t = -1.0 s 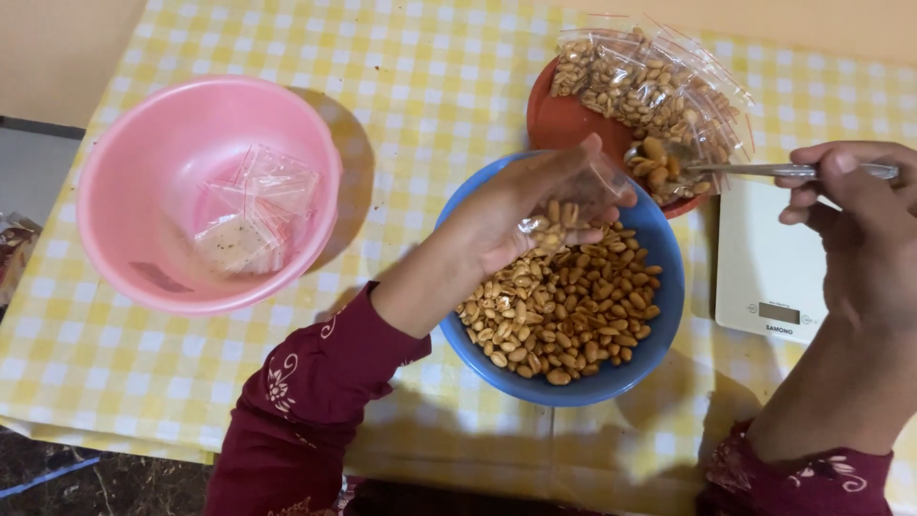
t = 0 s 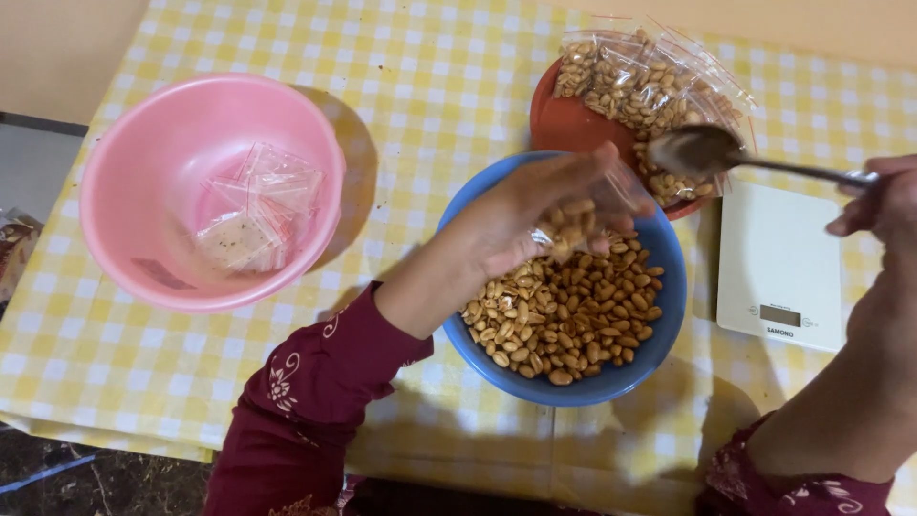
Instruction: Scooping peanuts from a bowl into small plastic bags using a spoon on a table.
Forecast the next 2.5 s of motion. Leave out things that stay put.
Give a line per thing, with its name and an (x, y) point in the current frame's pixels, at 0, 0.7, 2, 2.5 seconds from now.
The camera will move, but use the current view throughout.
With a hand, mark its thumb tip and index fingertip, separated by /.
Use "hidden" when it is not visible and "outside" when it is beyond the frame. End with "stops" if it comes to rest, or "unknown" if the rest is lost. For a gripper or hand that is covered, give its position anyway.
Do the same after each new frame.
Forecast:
metal spoon: (774, 166) (580, 239) (758, 202) (734, 231)
small clear plastic bag with peanuts: (585, 212) (557, 158) (625, 227) (624, 232)
left hand: (605, 160)/(641, 207) (553, 106)/(598, 110) (646, 238)/(669, 227) (633, 271)/(669, 242)
right hand: (914, 170)/(874, 169) (595, 217)/(593, 233) (840, 194)/(825, 195) (818, 219)/(813, 231)

